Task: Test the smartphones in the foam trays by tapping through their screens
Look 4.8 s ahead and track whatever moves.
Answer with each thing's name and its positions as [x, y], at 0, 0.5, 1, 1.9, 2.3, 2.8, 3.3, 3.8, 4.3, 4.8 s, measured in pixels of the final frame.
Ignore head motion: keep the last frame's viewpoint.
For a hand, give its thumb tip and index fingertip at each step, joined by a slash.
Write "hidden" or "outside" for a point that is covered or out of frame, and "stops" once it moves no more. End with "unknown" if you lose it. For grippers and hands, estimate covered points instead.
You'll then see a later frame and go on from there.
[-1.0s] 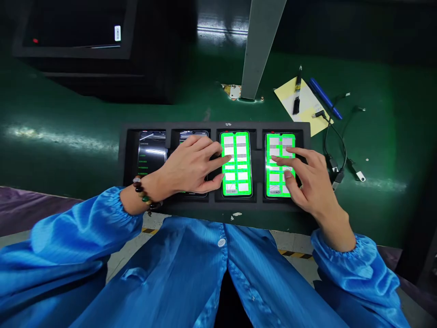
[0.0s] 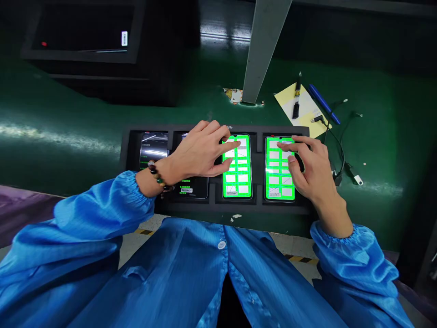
black foam tray with four slots: [216, 169] [216, 169] [216, 169] [213, 167] [215, 157] stops
blue-edged smartphone: [194, 166] [194, 166] [194, 166] [193, 164] [195, 155] stops
blue-edged smartphone: [237, 167] [237, 167] [237, 167] [236, 165] [236, 156] stops
left hand: [231, 161]/[236, 146] [225, 163]/[225, 150] [235, 163]/[244, 148] [128, 158]/[123, 137] [145, 167]/[150, 154] [130, 150]/[144, 147] [179, 165]/[191, 153] [216, 170]/[227, 155] [217, 156]/[230, 147] [216, 155]/[230, 143]
right hand: [290, 157]/[280, 149] [301, 162]/[292, 156] [324, 157]/[316, 145] [305, 155]/[310, 134] [301, 170]/[288, 161] [299, 165]/[284, 156] [253, 161]/[241, 154] [300, 165]/[287, 155] [298, 169]/[285, 159] [295, 181]/[284, 170]

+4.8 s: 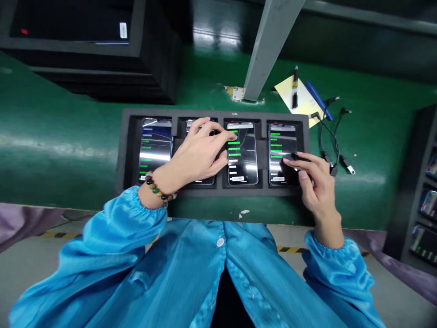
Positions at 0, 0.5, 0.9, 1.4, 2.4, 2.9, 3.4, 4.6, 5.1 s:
left hand: [224, 151]/[236, 139] [225, 154]/[237, 142] [204, 150]/[213, 133] [125, 162]/[140, 153] [133, 178]/[145, 171] [129, 175]/[142, 162] [132, 148]/[147, 140] [124, 160]/[140, 149] [140, 164]/[148, 149]
right hand: [300, 173]/[288, 163] [293, 176]/[281, 165] [288, 175]/[276, 163] [222, 180]/[205, 169] [210, 182]/[198, 178] [211, 173]/[202, 163] [211, 176]/[199, 166] [250, 163]/[242, 152] [236, 161]/[225, 149]

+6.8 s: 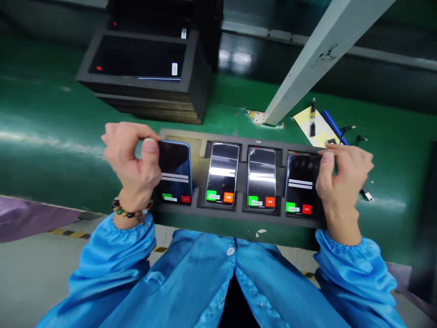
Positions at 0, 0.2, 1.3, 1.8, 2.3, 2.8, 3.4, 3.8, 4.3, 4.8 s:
left hand: [151, 141]/[159, 145] [157, 139]/[164, 147] [233, 158]/[220, 150] [225, 145]/[215, 150] [206, 163]/[206, 149] [159, 169]/[166, 161] [164, 176]/[159, 158] [166, 181]/[156, 159] [171, 194]/[156, 166] [166, 172]/[160, 149]
right hand: [325, 155]/[315, 156] [295, 159]/[289, 157] [265, 156]/[265, 150] [282, 155]/[276, 154] [288, 167]/[279, 151] unknown

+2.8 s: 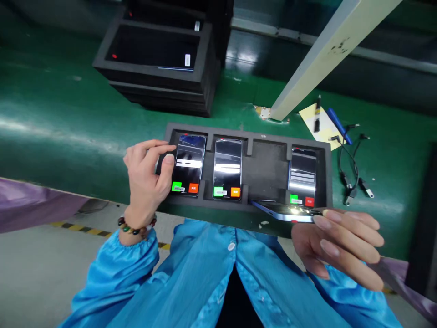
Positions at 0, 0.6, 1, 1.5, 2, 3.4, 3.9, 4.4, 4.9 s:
left hand: [170, 156]/[175, 150] [173, 164]/[168, 147] [174, 170]/[164, 149] [178, 183]/[165, 155] [175, 160]/[169, 139] [184, 171]/[174, 141] [218, 154]/[202, 118] [211, 151]/[203, 117] [211, 146]/[204, 115]

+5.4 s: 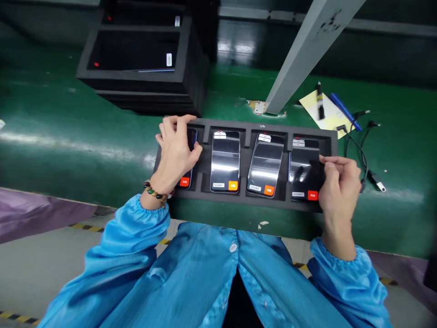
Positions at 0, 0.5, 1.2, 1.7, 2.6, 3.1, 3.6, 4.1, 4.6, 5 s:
left hand: [197, 145]/[192, 118] [244, 148]/[242, 122] [233, 146]/[222, 116] [238, 151]/[229, 123] [167, 155]/[159, 136] unknown
right hand: [330, 165]/[323, 161] [270, 164]/[274, 149] [292, 167]/[295, 151] [280, 159]/[280, 151] [331, 182]/[332, 157] [324, 171]/[322, 158] [328, 168]/[327, 155] [285, 186]/[276, 175] [277, 176]/[268, 163] [275, 174]/[269, 159]

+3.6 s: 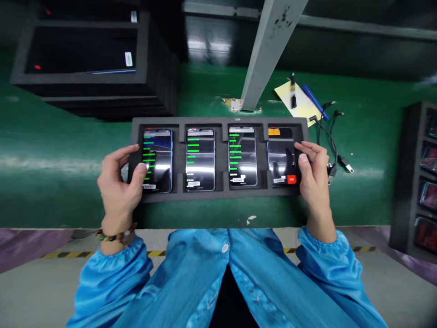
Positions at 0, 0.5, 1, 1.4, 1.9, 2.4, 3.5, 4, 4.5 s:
left hand: [144, 165]/[134, 148] [137, 169]/[139, 168] [140, 170]/[148, 161] [184, 166]/[197, 151] [148, 164]/[160, 149] [122, 192]/[139, 180] [125, 176]/[142, 161] [130, 176]/[141, 159] [134, 167]/[122, 145]
right hand: [302, 157]/[301, 145] [267, 180]/[257, 170] [258, 171]/[249, 160] [256, 169]/[249, 155] [254, 177]/[244, 166] [226, 179]/[213, 166] [302, 184]/[290, 174] [302, 180]/[291, 167] [308, 167]/[310, 149]

